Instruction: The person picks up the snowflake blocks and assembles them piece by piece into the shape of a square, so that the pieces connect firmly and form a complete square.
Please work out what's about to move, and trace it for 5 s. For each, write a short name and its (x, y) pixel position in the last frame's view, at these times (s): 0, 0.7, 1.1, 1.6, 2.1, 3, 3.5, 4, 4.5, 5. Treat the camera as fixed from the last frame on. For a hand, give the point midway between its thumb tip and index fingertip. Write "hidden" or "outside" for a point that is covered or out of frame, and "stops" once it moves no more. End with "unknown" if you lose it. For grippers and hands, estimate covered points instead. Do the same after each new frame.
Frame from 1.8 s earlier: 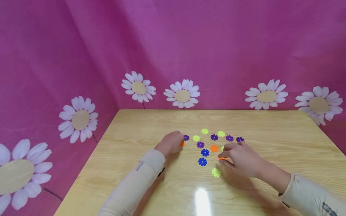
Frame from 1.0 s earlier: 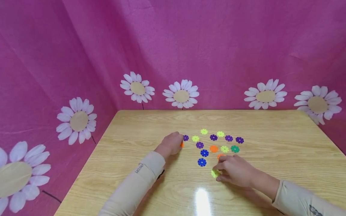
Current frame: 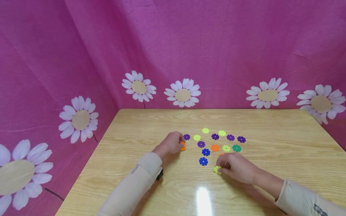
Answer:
orange snowflake block: (183, 146) (193, 151) (199, 153) (201, 155) (203, 155) (204, 155) (201, 159) (200, 160) stops
yellow snowflake block: (217, 170) (216, 162) (213, 157) (209, 157) (209, 155) (210, 154) (206, 157) stops
left hand: (186, 143) (195, 147) (200, 149) (202, 151) (204, 150) (205, 150) (206, 152) stops
right hand: (218, 167) (217, 160) (215, 156) (212, 156) (211, 154) (213, 154) (210, 155) (208, 155) (218, 150) (221, 153)

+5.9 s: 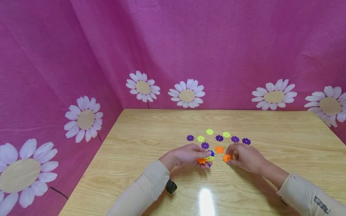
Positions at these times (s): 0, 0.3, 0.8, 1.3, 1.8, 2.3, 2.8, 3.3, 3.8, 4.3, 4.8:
orange snowflake block: (228, 158) (227, 158) (224, 155) (220, 156) (219, 156) (218, 157) (218, 157) (216, 157) (216, 159) (215, 162) (213, 157)
right hand: (226, 157) (226, 156) (224, 152) (222, 153) (219, 154) (219, 153) (218, 153) (218, 154) (218, 155) (215, 156) (226, 149)

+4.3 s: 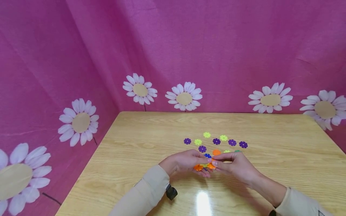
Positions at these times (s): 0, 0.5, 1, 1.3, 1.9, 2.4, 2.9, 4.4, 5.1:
orange snowflake block: (198, 167) (197, 165) (198, 165) (198, 166) (198, 166) (197, 167) (198, 166) (200, 168) (197, 176)
yellow snowflake block: (227, 152) (227, 152) (227, 152) (227, 153) (226, 153) (224, 154) (219, 156) (219, 159) (216, 163)
left hand: (213, 161) (211, 158) (212, 158) (212, 158) (212, 159) (211, 159) (211, 158) (214, 161) (221, 158)
right hand: (213, 159) (224, 152) (226, 152) (227, 153) (227, 153) (225, 151) (221, 153) (220, 156) (216, 153)

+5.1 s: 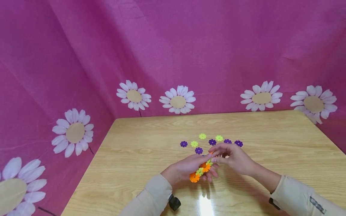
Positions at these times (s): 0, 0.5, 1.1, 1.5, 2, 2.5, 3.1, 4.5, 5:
orange snowflake block: (194, 178) (193, 177) (194, 177) (193, 177) (194, 177) (195, 178) (193, 178) (196, 146) (198, 144)
yellow snowflake block: (200, 172) (199, 171) (199, 172) (198, 172) (199, 172) (200, 173) (199, 173) (202, 148) (198, 149)
orange snowflake block: (205, 167) (205, 167) (205, 168) (205, 168) (205, 168) (207, 169) (205, 170) (208, 151) (202, 154)
yellow snowflake block: (210, 163) (209, 161) (209, 162) (209, 163) (210, 163) (211, 164) (211, 164) (214, 153) (203, 161)
green snowflake block: (232, 152) (232, 152) (233, 153) (229, 154) (220, 157) (218, 160) (217, 161) (220, 157) (204, 166)
left hand: (216, 158) (214, 158) (215, 159) (214, 160) (215, 161) (216, 161) (214, 163) (192, 141) (201, 141)
right hand: (211, 153) (233, 148) (232, 152) (228, 150) (219, 152) (217, 156) (215, 157) (220, 153) (208, 165)

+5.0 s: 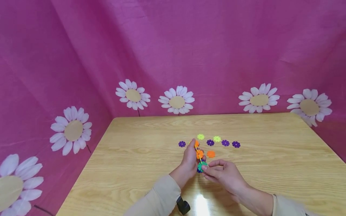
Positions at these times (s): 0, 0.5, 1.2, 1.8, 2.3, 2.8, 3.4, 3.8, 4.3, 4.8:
orange snowflake block: (197, 144) (202, 148) (202, 153) (201, 153) (201, 153) (205, 154) (205, 155) (205, 156) stops
yellow snowflake block: (197, 149) (199, 153) (199, 158) (197, 159) (197, 157) (200, 159) (201, 160) (201, 161) stops
orange snowflake block: (200, 154) (200, 158) (198, 164) (197, 164) (197, 163) (199, 164) (200, 166) (201, 167) stops
yellow snowflake block: (201, 161) (196, 165) (194, 170) (192, 170) (192, 169) (194, 170) (194, 172) (195, 173) stops
green snowflake block: (202, 166) (196, 171) (192, 176) (190, 176) (190, 175) (192, 176) (191, 177) (192, 178) stops
purple snowflake block: (236, 144) (236, 144) (236, 144) (236, 143) (233, 146) (217, 157) (211, 157) (210, 157) stops
left hand: (199, 141) (205, 145) (204, 150) (202, 149) (202, 149) (206, 150) (204, 149) (207, 151) (209, 151) (207, 149)
right hand: (206, 165) (208, 166) (234, 144) (234, 143) (231, 145) (218, 155) (212, 157) stops

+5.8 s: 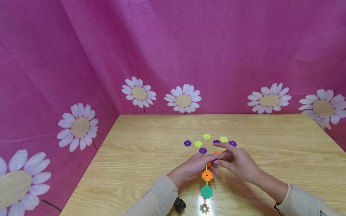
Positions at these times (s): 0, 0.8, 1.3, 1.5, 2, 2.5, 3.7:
purple snowflake block: (232, 143) (232, 143) (232, 143) (232, 143) (232, 146) (229, 151) (220, 164)
right hand: (214, 152) (229, 147) (230, 143) (230, 142) (230, 144) (229, 148) (221, 160)

